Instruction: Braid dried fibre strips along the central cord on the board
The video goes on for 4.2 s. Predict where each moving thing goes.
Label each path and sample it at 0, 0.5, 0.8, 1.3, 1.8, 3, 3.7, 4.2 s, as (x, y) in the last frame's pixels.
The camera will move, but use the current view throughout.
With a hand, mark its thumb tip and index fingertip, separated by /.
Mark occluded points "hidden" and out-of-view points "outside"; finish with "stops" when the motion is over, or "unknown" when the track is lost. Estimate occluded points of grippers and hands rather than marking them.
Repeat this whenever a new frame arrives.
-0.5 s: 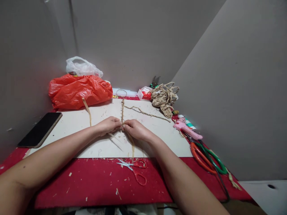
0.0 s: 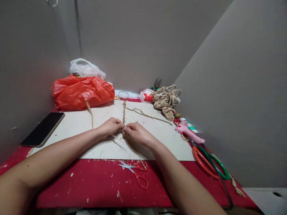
left hand: (124, 126)/(121, 130) (126, 126)/(122, 128) (128, 124)/(122, 127) (124, 128)/(124, 131) (125, 141)/(126, 141) (124, 128)/(122, 133) (125, 128)/(121, 130) (126, 126)/(123, 129)
right hand: (126, 130)/(126, 136) (119, 146)/(128, 153) (128, 118)/(130, 126) (124, 126)/(129, 131) (123, 128)/(126, 132) (126, 130)/(125, 135) (123, 135)/(124, 140) (131, 116)/(134, 124)

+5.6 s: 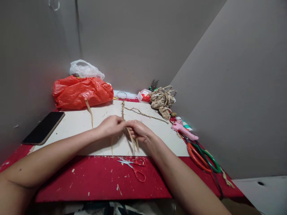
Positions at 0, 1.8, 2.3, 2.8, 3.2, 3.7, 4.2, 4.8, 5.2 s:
braided fibre cord with loose ends: (123, 119) hidden (119, 119) (121, 125) (122, 124) (122, 124) (122, 124) (123, 122) (123, 121)
dried fibre strip: (91, 113) (87, 116) (119, 112) (134, 133) (135, 144) (134, 143) (128, 142) stops
right hand: (123, 125)/(125, 128) (83, 103)/(84, 104) (116, 95)/(120, 98) (128, 119)/(130, 117) (129, 121)/(131, 121) (128, 122)/(130, 123) (127, 124)/(129, 124) (127, 126)/(127, 125) (128, 125)/(126, 124)

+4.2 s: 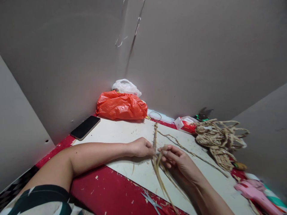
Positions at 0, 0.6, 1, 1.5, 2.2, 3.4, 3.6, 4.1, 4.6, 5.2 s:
braided fibre cord with loose ends: (155, 148) (157, 146) (157, 144) (158, 146) (160, 145) (156, 145) (157, 145) (154, 142) stops
dried fibre strip: (159, 173) (161, 174) (163, 173) (164, 174) (162, 176) (152, 180) (150, 178) (149, 175) (154, 182) (151, 178)
left hand: (156, 154)/(151, 156) (160, 153)/(154, 156) (158, 151)/(153, 155) (161, 152)/(154, 155) (162, 153)/(154, 156) (156, 151)/(155, 154) (156, 151)/(154, 154) (157, 147)/(155, 151) (157, 146)/(154, 149) (157, 143)/(154, 147)
right hand: (162, 151)/(164, 151) (162, 153)/(161, 152) (163, 152)/(161, 150) (165, 150)/(160, 151) (164, 153)/(159, 149) (155, 157)/(155, 159) (152, 156)/(156, 160) (154, 152)/(155, 156) (151, 155)/(151, 158) (155, 153)/(155, 156)

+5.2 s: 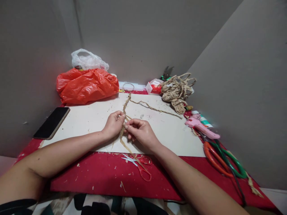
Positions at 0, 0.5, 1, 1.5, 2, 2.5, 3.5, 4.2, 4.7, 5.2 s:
dried fibre strip: (126, 147) (128, 148) (129, 148) (129, 149) (130, 149) (131, 150) (123, 146) stops
right hand: (124, 125)/(126, 128) (124, 129)/(124, 131) (128, 123)/(129, 125) (125, 127)/(126, 128) (124, 130)/(123, 131) (123, 131)/(122, 131) (126, 125)/(127, 130) (124, 125)/(125, 127) stops

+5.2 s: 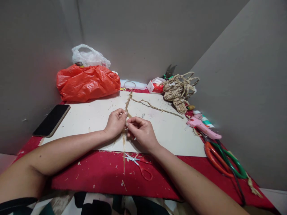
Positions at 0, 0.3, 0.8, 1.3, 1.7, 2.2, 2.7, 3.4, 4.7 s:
dried fibre strip: (124, 147) (124, 148) (124, 148) (124, 151) (124, 149) (124, 149) (124, 149) (124, 149) (137, 129)
right hand: (125, 123)/(126, 126) (125, 124)/(127, 126) (126, 124)/(129, 126) (125, 128)/(128, 128) (125, 125)/(126, 127) (125, 126)/(125, 127) (125, 126)/(126, 127) (125, 125)/(128, 127) (169, 115)/(172, 115)

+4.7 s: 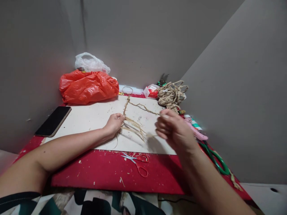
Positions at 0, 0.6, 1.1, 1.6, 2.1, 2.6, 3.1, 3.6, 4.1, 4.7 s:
braided fibre cord with loose ends: (124, 115) (125, 115) (124, 115) (126, 115) (127, 116) (129, 115) stops
dried fibre strip: (135, 130) (135, 129) (126, 129) (135, 128) (136, 133) (137, 133) (136, 132) (135, 135) (136, 139) (132, 139)
left hand: (126, 116)/(124, 121) (127, 116)/(125, 121) (126, 117)/(125, 121) (128, 118)/(126, 122) (129, 118)/(127, 122) (132, 117)/(131, 122) (133, 117)/(131, 122) (132, 121)/(132, 125) (131, 123)/(133, 127) (129, 123)/(129, 128)
right hand: (162, 116)/(164, 116) (150, 126)/(147, 124) (125, 130)/(125, 128) (142, 120)/(143, 123) (132, 117)/(133, 120) (133, 118)/(134, 121) (134, 117)/(135, 120) (132, 120)/(133, 126) (133, 124)/(132, 130) (132, 124)/(135, 128)

